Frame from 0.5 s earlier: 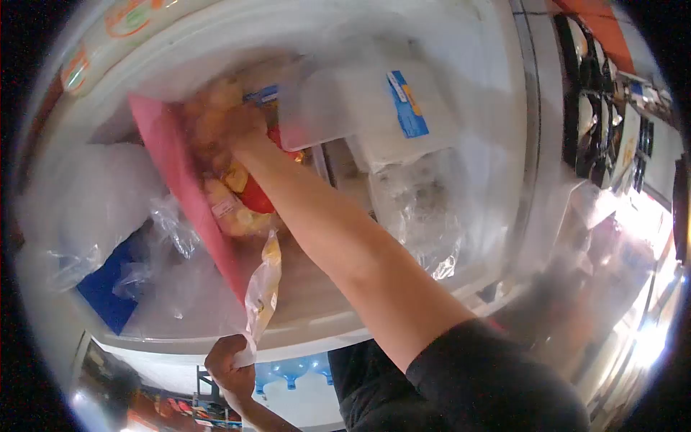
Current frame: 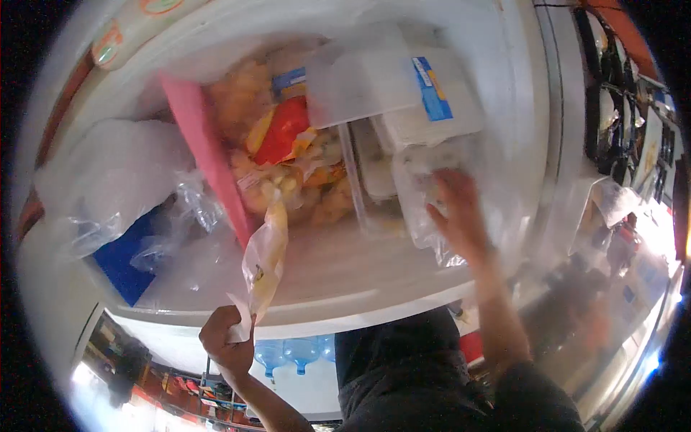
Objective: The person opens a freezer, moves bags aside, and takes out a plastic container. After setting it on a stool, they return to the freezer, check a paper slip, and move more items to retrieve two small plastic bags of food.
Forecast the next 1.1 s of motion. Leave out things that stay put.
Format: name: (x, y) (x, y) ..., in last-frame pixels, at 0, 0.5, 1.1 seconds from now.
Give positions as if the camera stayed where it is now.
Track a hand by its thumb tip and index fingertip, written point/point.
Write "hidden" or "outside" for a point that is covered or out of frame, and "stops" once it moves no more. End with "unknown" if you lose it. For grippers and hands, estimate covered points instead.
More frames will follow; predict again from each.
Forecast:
small clear plastic bag of yellow food: (266, 257) (433, 385) (559, 410)
white paper slip: (239, 321) (307, 413) outside
left hand: (253, 312)/(241, 314) (309, 420)/(301, 419) outside
right hand: (433, 201)/(437, 174) outside (557, 410)/(558, 405)

